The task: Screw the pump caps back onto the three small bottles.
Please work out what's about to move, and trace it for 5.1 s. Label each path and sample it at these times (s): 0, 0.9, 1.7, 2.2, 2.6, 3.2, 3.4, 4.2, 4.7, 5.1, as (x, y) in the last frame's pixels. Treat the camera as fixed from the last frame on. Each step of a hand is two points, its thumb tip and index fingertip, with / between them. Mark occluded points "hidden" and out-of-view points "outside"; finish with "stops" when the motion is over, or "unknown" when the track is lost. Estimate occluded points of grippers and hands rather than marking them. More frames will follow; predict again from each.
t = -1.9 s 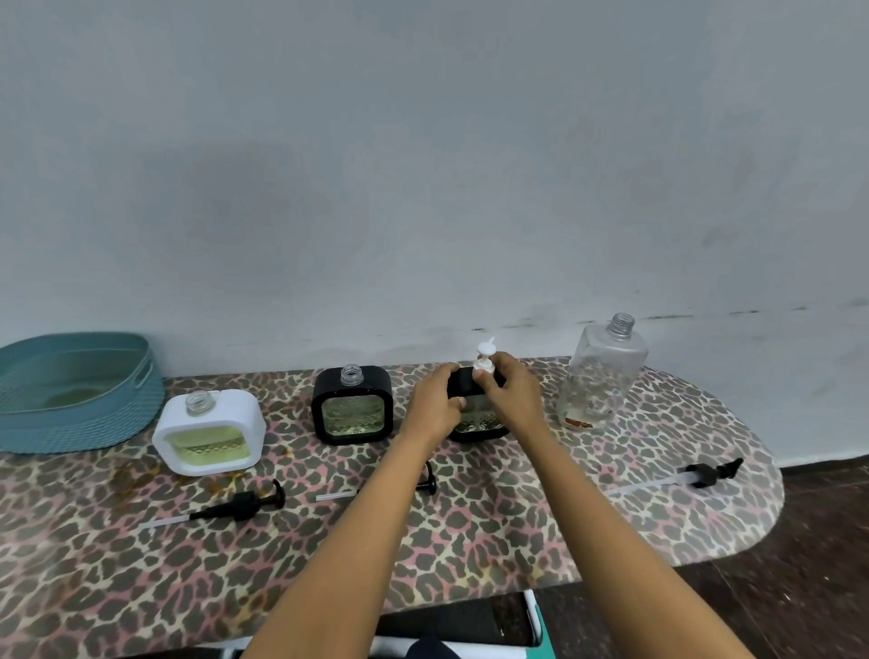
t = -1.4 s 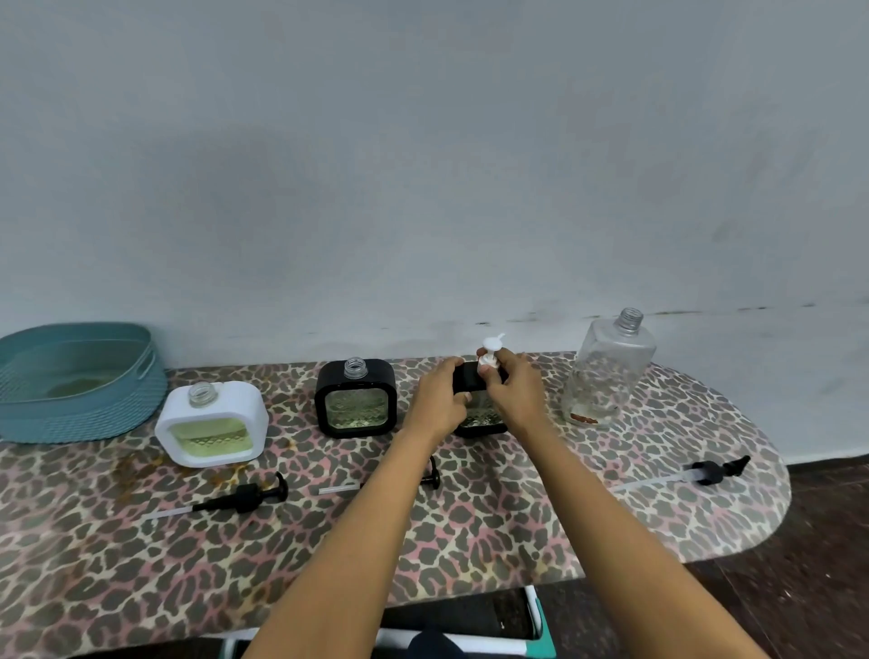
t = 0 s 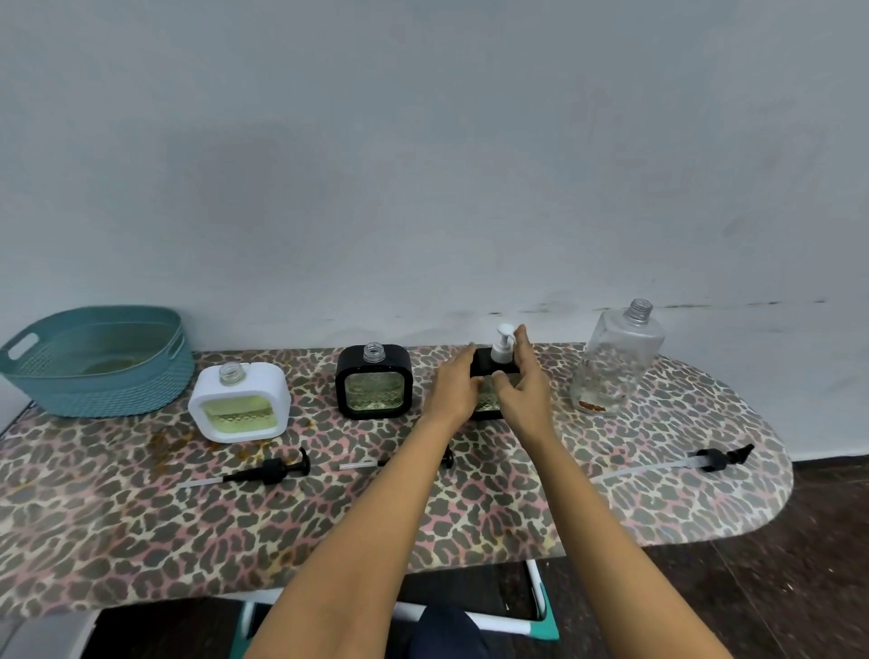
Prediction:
black square soap bottle: (375, 382) (375, 382) (375, 382) (373, 383) (370, 384) (369, 385) (365, 386) (358, 385) stops
small black pump cap: (421, 459) (411, 439) (385, 324) (367, 347) (368, 333) (369, 337) (365, 336) stops
left hand: (479, 375)/(476, 340) (341, 355)/(325, 338) (368, 362)/(350, 337) (365, 362)/(353, 345) (358, 359)/(348, 340) stops
right hand: (499, 374)/(521, 324) (409, 445)/(405, 435) (397, 322)/(378, 310) (379, 345)/(316, 321) (366, 352)/(380, 322) (371, 355)/(370, 331) (362, 352)/(370, 334) (368, 353)/(359, 335) (366, 346)/(377, 333) (375, 350)/(364, 337)

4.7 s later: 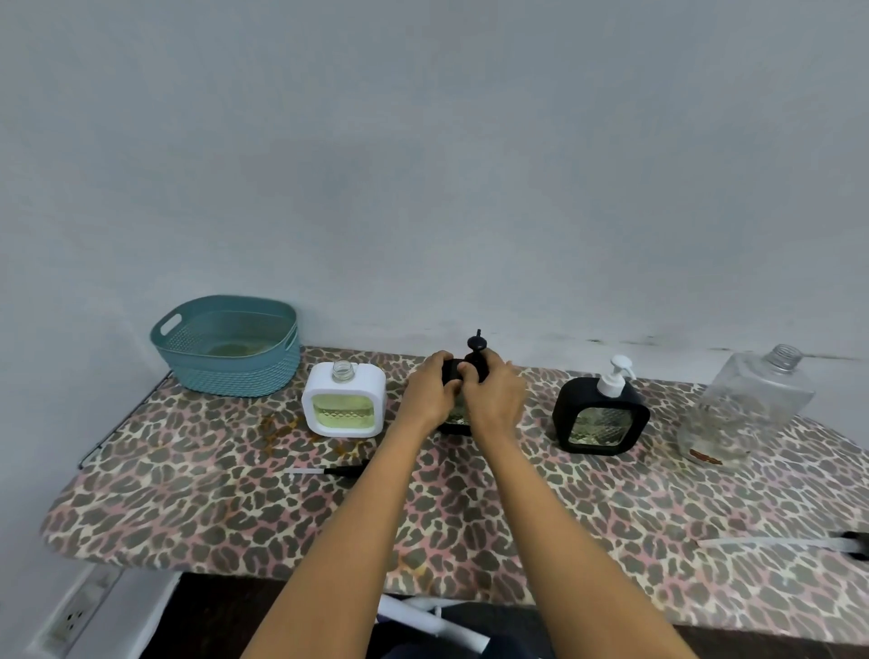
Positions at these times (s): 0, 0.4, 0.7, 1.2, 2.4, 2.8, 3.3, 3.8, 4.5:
small black pump cap: (348, 472) (348, 472) (348, 472) (348, 472) (381, 440) (385, 318) (332, 350) (342, 349) (341, 354)
left hand: (454, 376)/(449, 354) (459, 377)/(451, 350) (461, 378)/(457, 357) (460, 379)/(459, 364) (340, 401)/(320, 360) (338, 401)/(320, 360) (342, 394)/(323, 360) (342, 390)/(324, 354) (344, 385)/(331, 352)
right hand: (468, 361)/(478, 349) (476, 367)/(465, 352) (476, 367)/(468, 351) (479, 364)/(484, 346) (382, 459)/(376, 429) (399, 331)/(383, 311) (337, 335)/(324, 338) (332, 371)/(348, 350) (337, 375)/(335, 356)

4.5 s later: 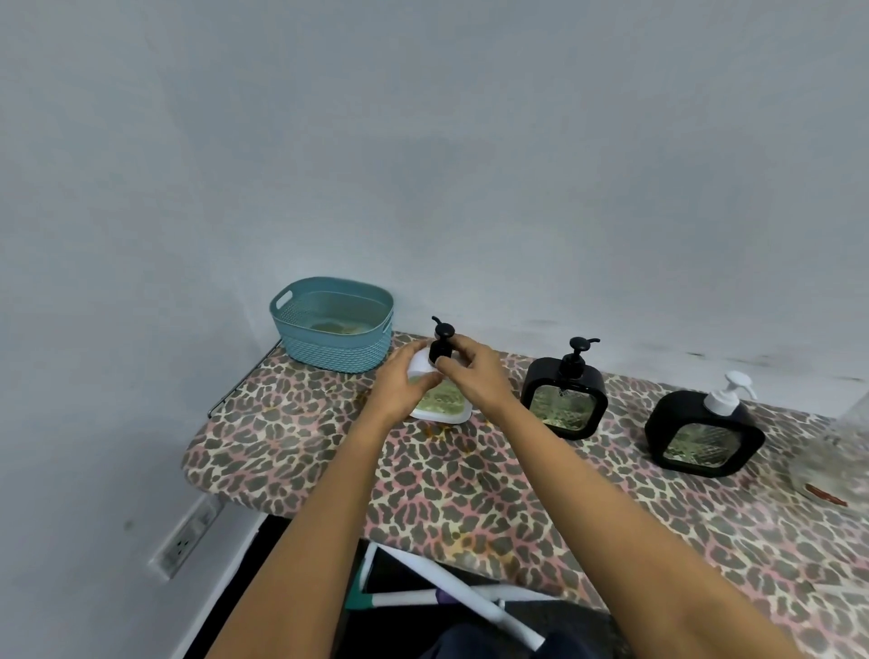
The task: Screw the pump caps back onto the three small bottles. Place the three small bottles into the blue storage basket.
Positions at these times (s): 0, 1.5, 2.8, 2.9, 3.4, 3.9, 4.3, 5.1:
white square soap bottle: (440, 390) (441, 388) (440, 389) (438, 390) (438, 388) (414, 298) (349, 268) (324, 311)
small black pump cap: (443, 341) (439, 343) (442, 342) (442, 342) (443, 342) (402, 244) (332, 219) (310, 276)
left hand: (442, 371)/(430, 338) (435, 372)/(423, 338) (436, 369)/(432, 337) (434, 369)/(431, 338) (437, 372)/(428, 339) (412, 274)/(388, 260) (345, 244)/(317, 233) (322, 297)/(294, 291)
right hand: (437, 360)/(434, 342) (440, 357)/(436, 329) (436, 361)/(435, 346) (434, 360)/(436, 351) (433, 359)/(436, 344) (417, 256)/(405, 224) (363, 259)/(363, 229) (334, 295)/(328, 281)

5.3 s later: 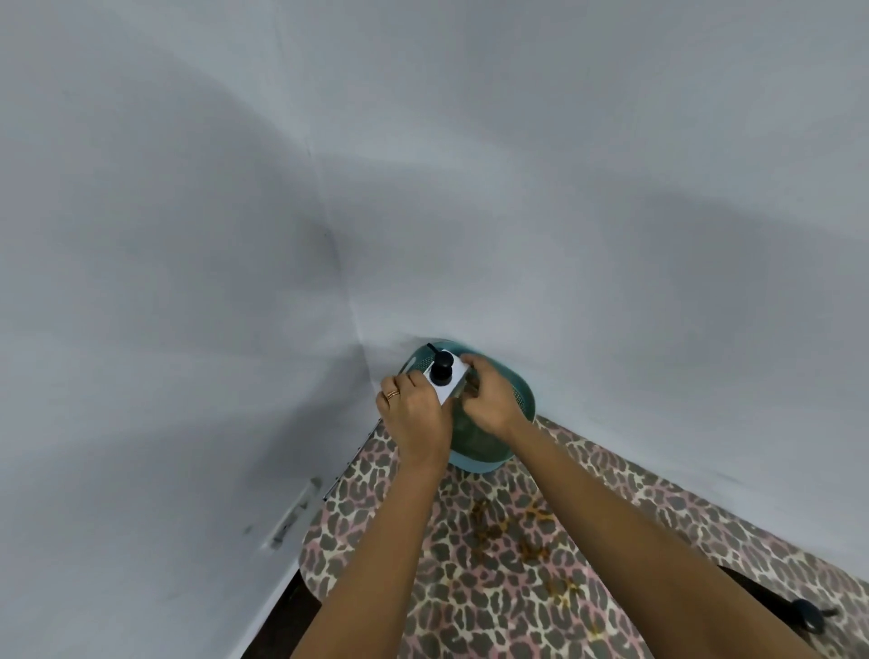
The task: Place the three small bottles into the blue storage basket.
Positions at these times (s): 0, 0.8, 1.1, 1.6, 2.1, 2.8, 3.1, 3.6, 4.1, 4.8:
black square soap bottle: (760, 598) (760, 598) (760, 598) (745, 615) (628, 436) (480, 401) (470, 399) (472, 393) (466, 397) (459, 400)
small black pump cap: (807, 616) (807, 616) (807, 616) (792, 608) (655, 409) (482, 382) (476, 381) (471, 377) stops
white square soap bottle: (448, 380) (429, 388) stops
left hand: (458, 409)/(420, 396) (595, 492)/(557, 436) (731, 653)/(715, 547) (730, 617)/(738, 569) (638, 456)/(620, 413) (490, 427)/(463, 398) (474, 433)/(448, 408) (464, 440)/(452, 406) (464, 437)/(432, 389) (499, 449)/(455, 397)
right hand: (465, 395)/(462, 360) (574, 562)/(576, 537) outside outside/(809, 623) (680, 468)/(682, 417) (508, 405)/(506, 371) (491, 409)/(491, 379) (491, 404)/(490, 376) (484, 398)/(491, 377) (526, 424)/(539, 401)

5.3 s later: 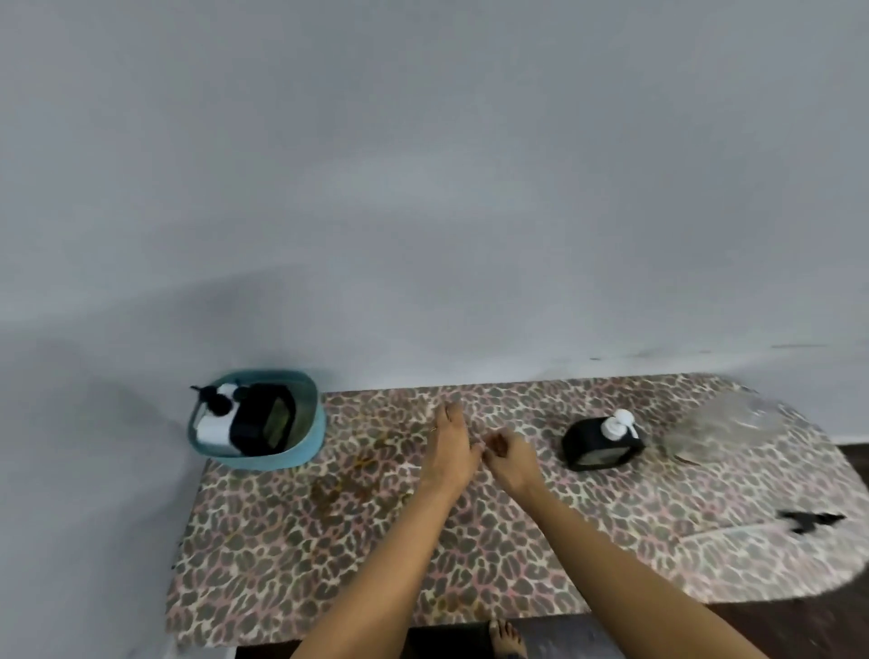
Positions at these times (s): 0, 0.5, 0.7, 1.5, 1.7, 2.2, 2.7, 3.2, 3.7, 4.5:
black square soap bottle: (602, 444) (601, 447) (600, 445) (405, 370) (347, 370) (274, 396) (281, 413) (279, 417) (277, 416) (284, 421)
white pump cap: (618, 425) (614, 424) (611, 425) (400, 347) (335, 344) (255, 372) (264, 391) (267, 404) (267, 400) (274, 404)
left hand: (479, 440)/(458, 397) (594, 471)/(584, 419) (592, 459)/(584, 413) (397, 388)/(378, 364) (337, 386)/(318, 365) (272, 411)/(238, 396) (285, 424)/(247, 420) (284, 436)/(253, 423) (284, 430)/(237, 424) (425, 422)/(389, 401)
right hand: (484, 449)/(488, 450) (629, 467)/(658, 444) (619, 455)/(630, 429) (447, 394)/(449, 374) (392, 394)/(394, 375) (312, 393)/(307, 357) (305, 407)/(292, 379) (298, 404)/(298, 381) (303, 400)/(300, 373) (461, 430)/(467, 408)

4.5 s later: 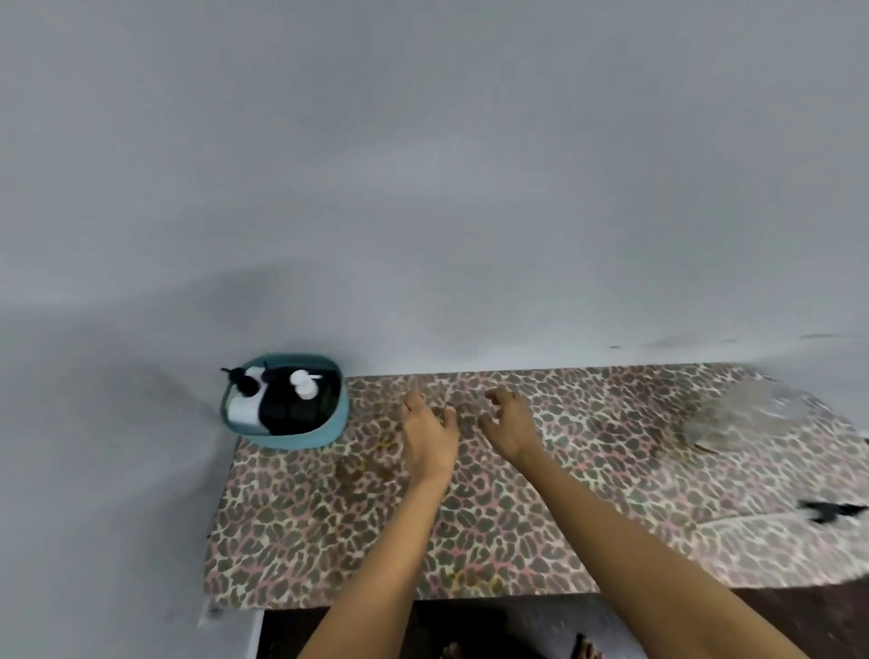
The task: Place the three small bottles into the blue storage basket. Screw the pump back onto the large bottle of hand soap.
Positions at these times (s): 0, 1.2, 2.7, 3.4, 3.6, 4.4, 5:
black pump with long tube: (824, 511) (821, 503) (806, 382) stops
left hand: (447, 405)/(412, 384) (783, 440)/(744, 370) (770, 417)/(755, 376) (771, 421)/(753, 380) (772, 421)/(751, 376) (777, 423)/(757, 378) (781, 422)/(754, 374)
right hand: (481, 414)/(487, 393) (801, 495)/(818, 510) (806, 393)/(801, 380) (788, 406)/(777, 374) (783, 396)/(795, 380) (787, 403)/(785, 362) (776, 409)/(801, 374)

